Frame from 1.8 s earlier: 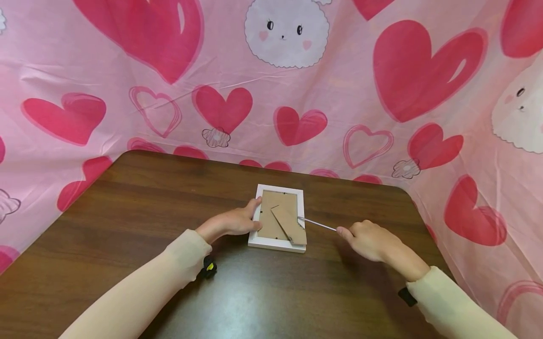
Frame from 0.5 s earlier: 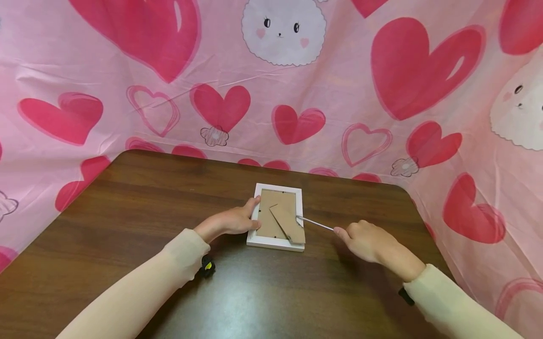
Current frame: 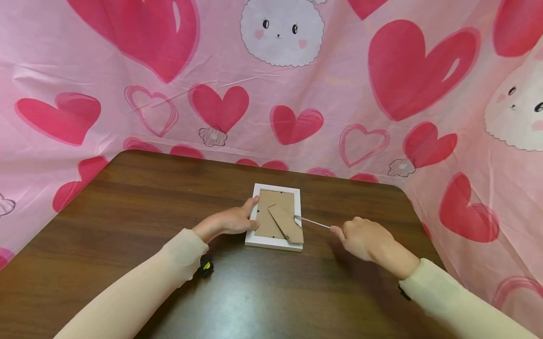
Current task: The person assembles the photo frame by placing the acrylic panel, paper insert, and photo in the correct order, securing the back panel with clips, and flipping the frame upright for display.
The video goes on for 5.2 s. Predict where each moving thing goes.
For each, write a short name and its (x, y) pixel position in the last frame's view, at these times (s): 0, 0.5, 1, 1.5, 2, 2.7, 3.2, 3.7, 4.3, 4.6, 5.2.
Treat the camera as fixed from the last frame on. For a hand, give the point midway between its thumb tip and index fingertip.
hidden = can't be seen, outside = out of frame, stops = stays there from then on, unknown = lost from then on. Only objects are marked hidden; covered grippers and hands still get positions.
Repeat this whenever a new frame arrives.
screwdriver with black and yellow handle: (333, 229) (331, 229) (330, 227) (330, 230) (330, 230) (339, 218) (352, 214) (354, 210) (355, 210) (354, 210) (358, 211)
right hand: (342, 242) (339, 241) (338, 237) (337, 241) (337, 241) (345, 227) (359, 222) (358, 217) (361, 215) (359, 210) (328, 196)

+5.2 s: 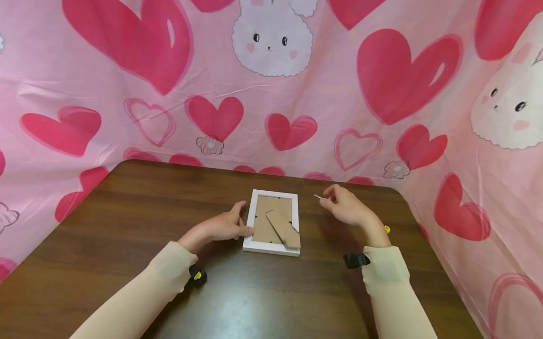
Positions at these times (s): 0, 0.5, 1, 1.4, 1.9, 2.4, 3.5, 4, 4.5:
light wooden photo frame: (273, 221) (273, 222) (274, 221) (273, 220) (272, 216) (267, 208) (260, 202) (262, 203) (270, 203)
left hand: (248, 217) (250, 230) (254, 237) (255, 231) (253, 221) (249, 206) (253, 200) (257, 202) (269, 210)
right hand: (323, 200) (298, 209) (290, 219) (289, 219) (292, 209) (293, 196) (290, 186) (291, 180) (292, 177)

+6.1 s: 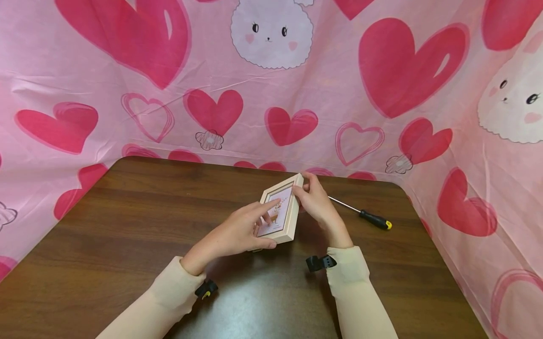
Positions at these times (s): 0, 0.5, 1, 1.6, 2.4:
left hand: (277, 224) (267, 224) (261, 226) (257, 225) (253, 224)
right hand: (297, 180) (298, 184) (298, 187) (295, 194) (290, 200)

